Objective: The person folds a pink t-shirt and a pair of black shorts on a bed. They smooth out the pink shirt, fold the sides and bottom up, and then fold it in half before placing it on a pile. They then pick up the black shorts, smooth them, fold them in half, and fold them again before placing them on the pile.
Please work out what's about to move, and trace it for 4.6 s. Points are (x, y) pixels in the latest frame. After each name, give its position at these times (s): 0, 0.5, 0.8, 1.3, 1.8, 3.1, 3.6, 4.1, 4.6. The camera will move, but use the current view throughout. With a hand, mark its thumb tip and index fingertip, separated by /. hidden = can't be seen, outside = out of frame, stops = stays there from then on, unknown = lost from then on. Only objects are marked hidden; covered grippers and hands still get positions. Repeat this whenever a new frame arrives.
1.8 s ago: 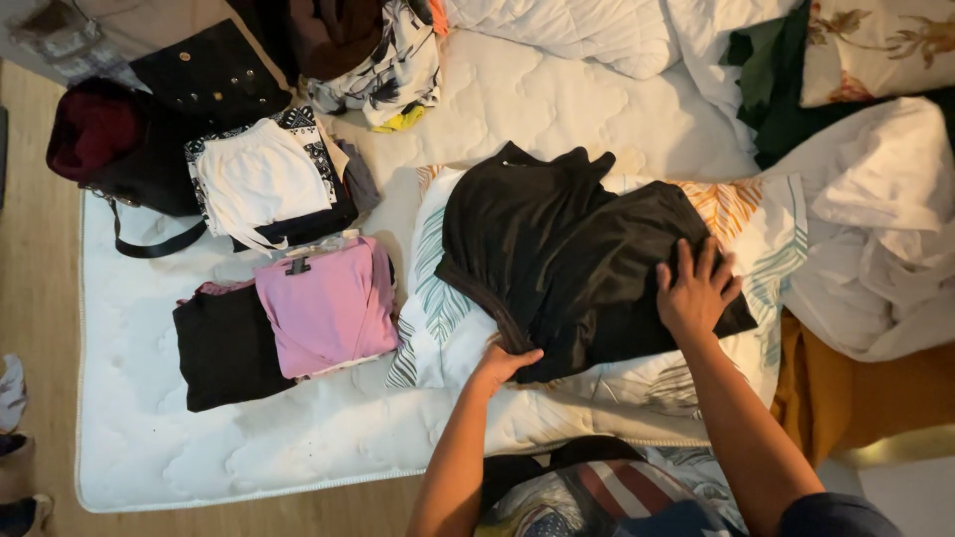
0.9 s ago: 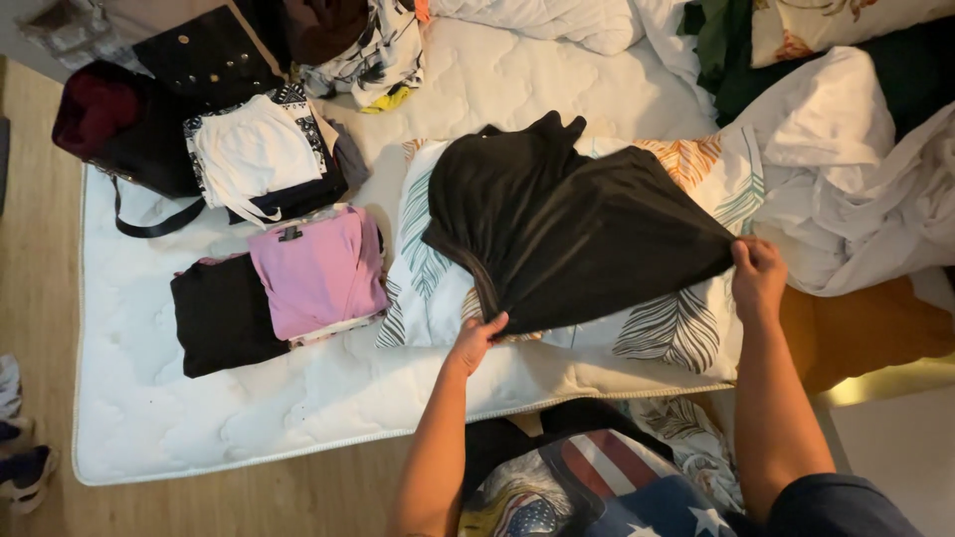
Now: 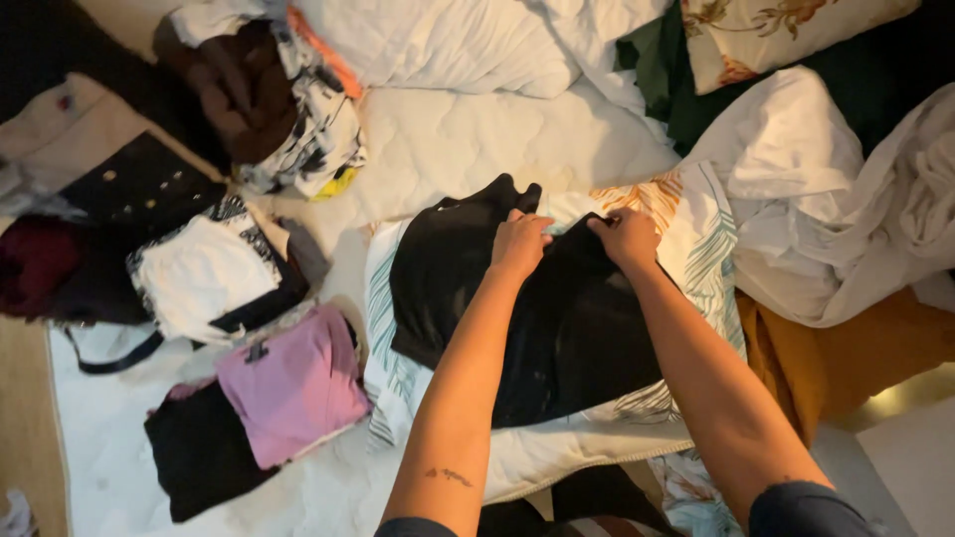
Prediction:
black shorts: (530, 310) (535, 301) (550, 307) (550, 313) (563, 307) (521, 305) (517, 309) stops
left hand: (539, 241)/(549, 224) (548, 219)/(544, 219) (605, 222)/(612, 205) (578, 216)/(585, 211) (597, 216)/(592, 196) (403, 305)/(382, 294) (426, 269)/(404, 254) (425, 265)/(403, 250) (388, 297)/(367, 291)
right hand: (591, 223)/(607, 215) (629, 209)/(627, 217) (643, 276)/(653, 259) (664, 308)/(676, 298) (744, 337)/(749, 349) (491, 207)/(496, 192) (432, 222)/(446, 205) (431, 224)/(432, 208) (430, 226)/(436, 212)

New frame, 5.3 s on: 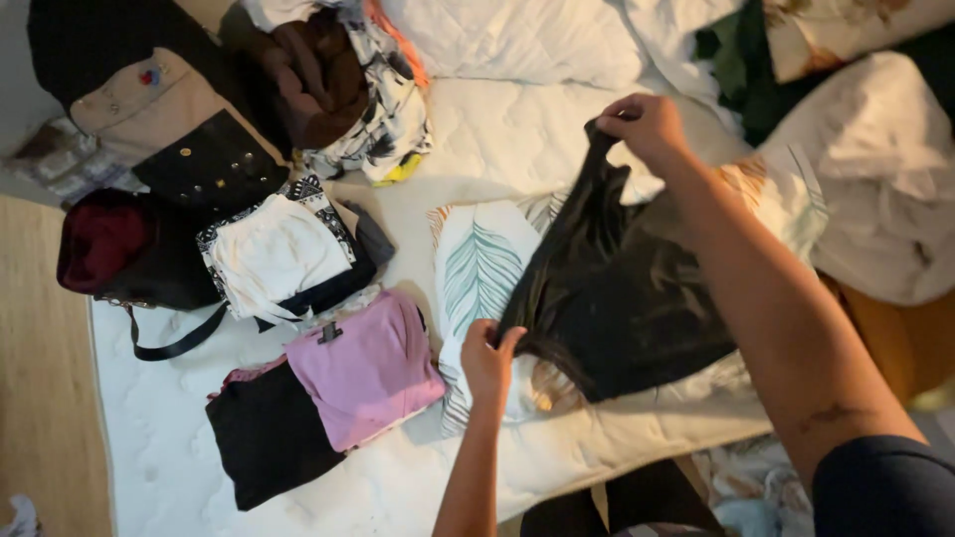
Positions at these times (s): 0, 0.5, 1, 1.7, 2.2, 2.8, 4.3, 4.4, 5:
black shorts: (624, 291) (698, 289) (692, 285) (682, 278) (671, 214) (621, 273) stops
left hand: (519, 326)/(496, 334) (633, 375)/(616, 367) (600, 369)/(570, 367) (605, 368)/(596, 373) (519, 214)/(521, 223) (497, 336)/(498, 335) (503, 285)/(483, 299) (511, 289)/(506, 302) (509, 292)/(498, 292)
right hand: (603, 126)/(607, 120) (807, 200)/(816, 186) (804, 278)/(809, 263) (792, 286)/(804, 280) (850, 142)/(865, 154) (747, 331)/(747, 322) (675, 175)/(691, 181) (685, 187)/(699, 190) (699, 199)/(696, 198)

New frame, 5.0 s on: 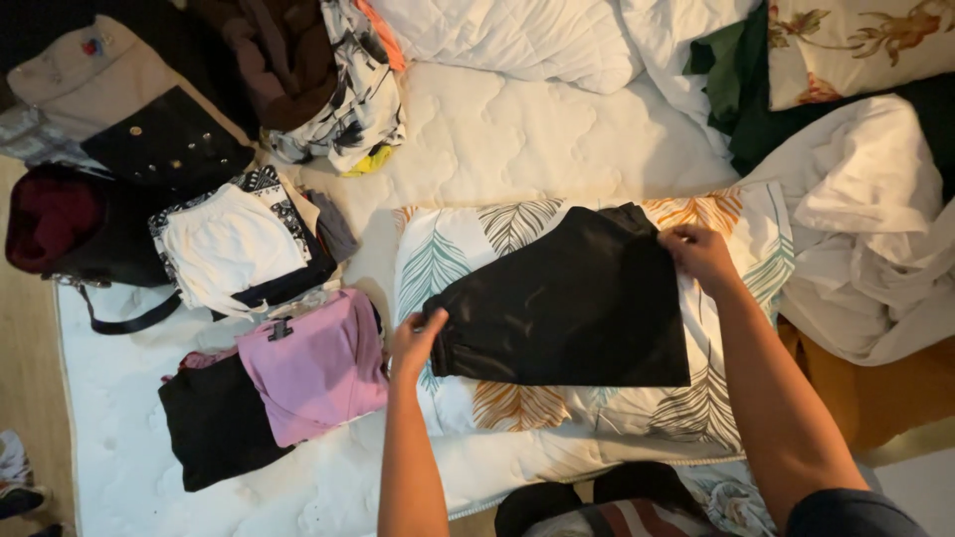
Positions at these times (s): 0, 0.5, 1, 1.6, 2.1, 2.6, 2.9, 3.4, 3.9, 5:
left hand: (449, 319)/(441, 316) (596, 208)/(589, 199) (600, 198)/(596, 199) (587, 250)/(580, 222) (560, 374)/(553, 329) (550, 376)/(546, 368) (507, 322)/(497, 293) (468, 336)/(451, 333) (457, 334)/(453, 320) (484, 322)/(460, 310)
right hand: (659, 241)/(657, 238) (630, 206)/(639, 213) (640, 191)/(644, 192) (654, 210)/(669, 212) (660, 321)/(685, 326) (668, 343)/(688, 338) (574, 325)/(582, 288) (609, 313)/(628, 273) (477, 348)/(472, 302) (534, 305)/(520, 289)

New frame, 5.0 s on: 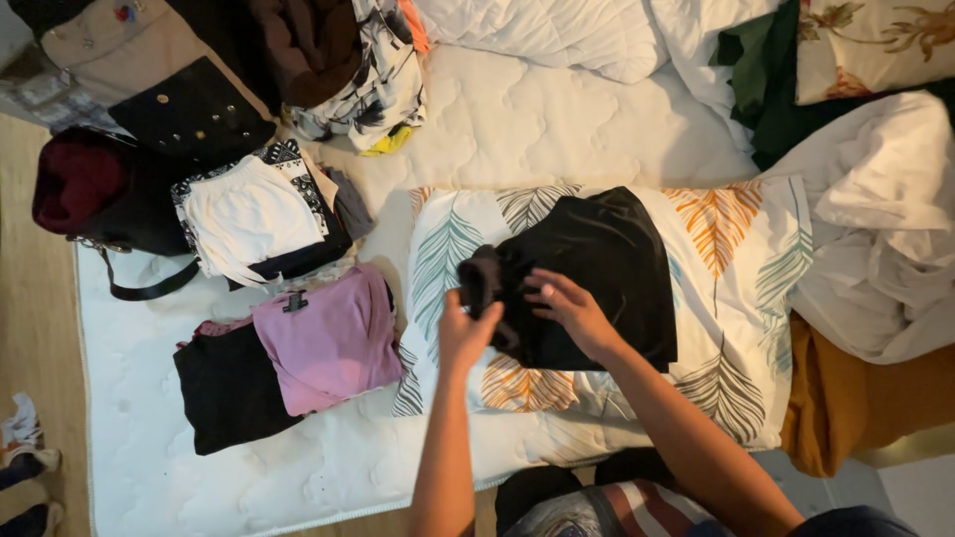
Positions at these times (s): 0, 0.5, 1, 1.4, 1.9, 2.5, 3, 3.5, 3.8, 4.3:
black shorts: (585, 280) (587, 280) (591, 282) (592, 284) (595, 286) (607, 286) (587, 268) (586, 277) (587, 294) (584, 293)
left hand: (498, 306)/(475, 293) (536, 306)/(524, 293) (524, 291)/(501, 282) (533, 287)/(520, 285) (544, 288)/(528, 284) (561, 262)/(554, 256) (545, 244)/(544, 241) (544, 327)/(490, 297) (532, 354)/(488, 334) (580, 277)/(540, 249)
right hand: (549, 291)/(535, 275) (546, 311)/(564, 267) (590, 300)/(597, 267) (617, 294)/(618, 274) (629, 291)/(632, 266) (563, 359)/(559, 379) (631, 306)/(631, 297) (664, 315)/(666, 294) (663, 325)/(676, 304) (619, 281)/(644, 255)

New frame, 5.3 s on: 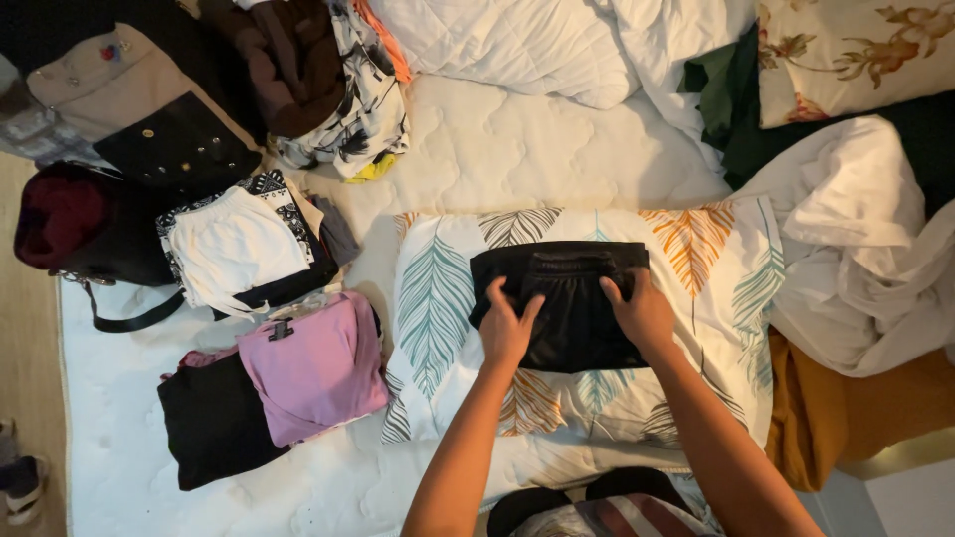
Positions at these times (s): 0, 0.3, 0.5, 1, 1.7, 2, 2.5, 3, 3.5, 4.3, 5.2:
black shorts: (567, 306) (567, 311) (565, 307) (567, 305) (567, 306) (568, 307) (565, 307) (566, 310) (569, 308) (566, 321) (425, 369)
left hand: (540, 300)/(504, 281) (525, 336)/(503, 319) (522, 319)/(506, 308) (545, 291)/(544, 274) (521, 353)/(498, 299) (495, 315)/(481, 309) (496, 322)/(501, 299) (498, 322)/(489, 290) (520, 338)/(498, 314) (501, 357)/(496, 319) (374, 415)/(358, 377)
right hand: (606, 283)/(633, 273) (617, 305)/(639, 310) (625, 298)/(639, 305) (610, 280)/(624, 250) (628, 321)/(645, 303) (632, 318)/(654, 311) (639, 334)/(640, 323) (629, 328)/(629, 309) (633, 334)/(640, 321) (636, 339)/(621, 301) (487, 380)/(474, 344)

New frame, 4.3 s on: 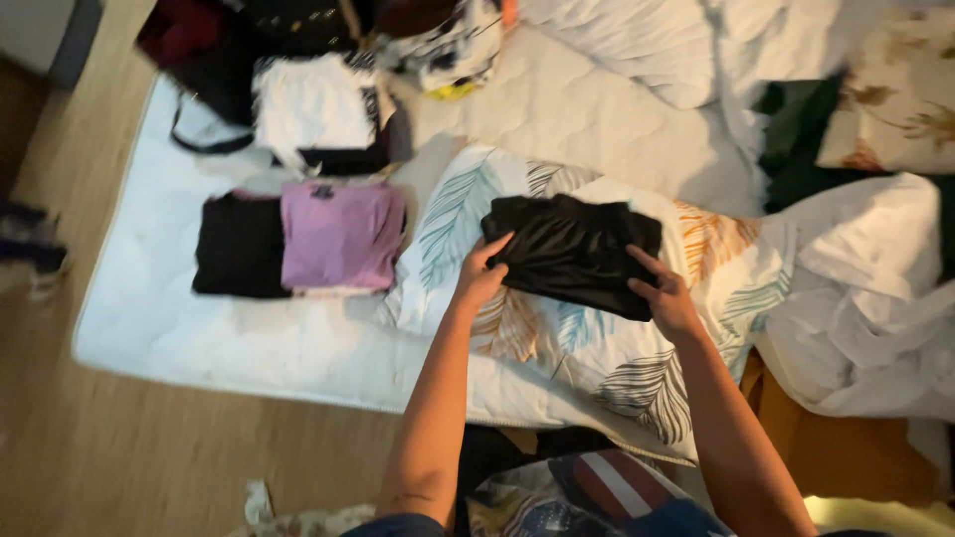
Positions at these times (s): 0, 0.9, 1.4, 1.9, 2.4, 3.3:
black shorts: (573, 254) (434, 258) (331, 200) (305, 102) (294, 101) (328, 111)
left hand: (503, 269)/(511, 233) (376, 281)/(374, 244) (276, 227)/(268, 185) (266, 137)/(250, 94) (273, 82)/(262, 59) (316, 85)/(316, 73)
right hand: (629, 288)/(628, 252) (483, 288)/(484, 254) (383, 223)/(379, 189) (358, 124)/(348, 86) (308, 90)/(316, 51) (318, 91)/(323, 63)

